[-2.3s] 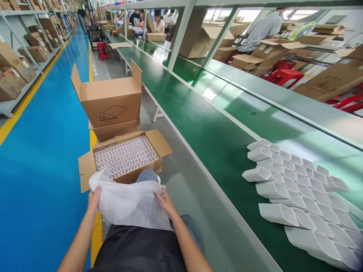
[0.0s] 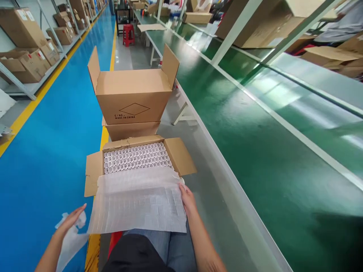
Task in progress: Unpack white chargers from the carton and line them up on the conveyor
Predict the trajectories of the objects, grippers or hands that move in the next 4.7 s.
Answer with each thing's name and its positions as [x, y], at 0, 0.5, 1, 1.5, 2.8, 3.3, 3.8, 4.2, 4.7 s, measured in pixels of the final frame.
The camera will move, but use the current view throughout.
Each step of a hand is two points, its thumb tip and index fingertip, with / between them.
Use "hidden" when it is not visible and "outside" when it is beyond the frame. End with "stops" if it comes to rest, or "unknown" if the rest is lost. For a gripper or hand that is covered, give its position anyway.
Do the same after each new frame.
white foam sheet: [139, 201] [180, 155] [189, 148] [186, 144] [188, 142] [191, 141] [188, 141] stops
white foam sheet: [110, 216] [103, 217] [101, 188] [105, 177] [102, 192] [100, 192] [102, 202] [131, 180] [148, 180]
right hand: [229, 183]/[226, 182] [221, 167]/[220, 169] [220, 163]/[218, 163] [218, 159]/[220, 161] [216, 178]/[216, 176] [214, 179]/[213, 180] [215, 178]/[216, 181] [209, 175]/[207, 171] [210, 167]/[210, 174]

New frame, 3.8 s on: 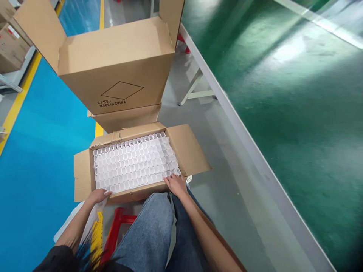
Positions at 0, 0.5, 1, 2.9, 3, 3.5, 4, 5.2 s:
white foam sheet: [79, 219] [91, 206] [120, 200] [136, 158] [136, 156] [137, 154] [139, 158] [140, 158]
left hand: [162, 192]/[158, 192] [159, 174]/[163, 175] [177, 171]/[177, 169] [151, 144]/[148, 142] [150, 139]/[147, 137] [150, 142]/[145, 135] [157, 157]/[152, 152] [163, 155]/[159, 148]
right hand: [216, 177]/[217, 179] [206, 178]/[204, 170] [204, 171]/[206, 177] [216, 153]/[214, 152] [216, 152]/[215, 151] [216, 150]/[215, 148] [219, 152]/[217, 141] [211, 148]/[209, 141]

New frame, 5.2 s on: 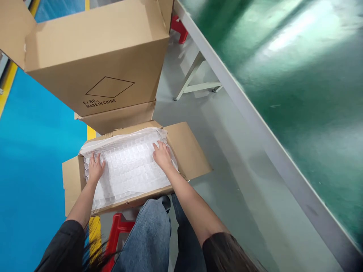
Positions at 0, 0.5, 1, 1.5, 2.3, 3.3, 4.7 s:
white foam sheet: [129, 166] [132, 166] [131, 166] [131, 168] [133, 166] [179, 174] [179, 174]
left hand: [156, 161]/[151, 153] [156, 158]/[149, 153] [155, 156]/[145, 152] [154, 158]/[145, 154] [165, 167]/[158, 159] unknown
right hand: [207, 151]/[205, 143] [203, 146]/[202, 135] [204, 145]/[203, 136] [197, 147]/[197, 137] [209, 158]/[207, 150] outside unknown

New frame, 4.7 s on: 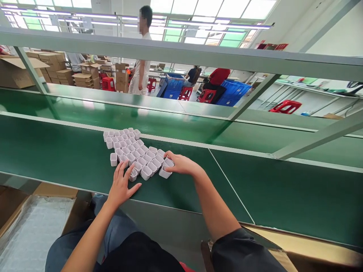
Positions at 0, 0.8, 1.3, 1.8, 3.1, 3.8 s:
bunch of three white chargers: [167, 168] [163, 177] outside outside outside outside
left hand: [189, 180]/[186, 164] [180, 182]/[174, 167] [127, 242]/[109, 222] outside/[74, 269] outside outside
right hand: [217, 168]/[215, 158] [216, 170]/[203, 155] [124, 220]/[118, 213] [90, 267]/[98, 261] [112, 268]/[104, 271] outside

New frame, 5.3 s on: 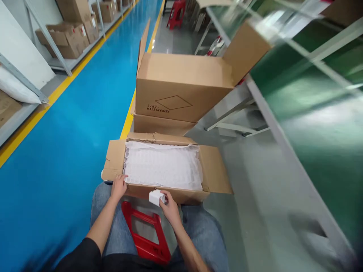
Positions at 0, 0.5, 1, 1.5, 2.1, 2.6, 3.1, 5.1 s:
bunch of three white chargers: [157, 198] [139, 178] [147, 158] [153, 160] [152, 143] [152, 140] [154, 139] hidden
left hand: [180, 178]/[178, 175] [177, 172]/[175, 172] [181, 164]/[180, 161] [179, 142]/[180, 141] [181, 138]/[181, 137] [181, 143]/[181, 138] [181, 141]/[179, 138] unknown
right hand: [210, 196]/[210, 192] [183, 178]/[184, 176] [189, 158]/[190, 156] [191, 159]/[192, 158] [186, 145]/[188, 143] [184, 142]/[188, 141] [189, 147]/[186, 141] unknown

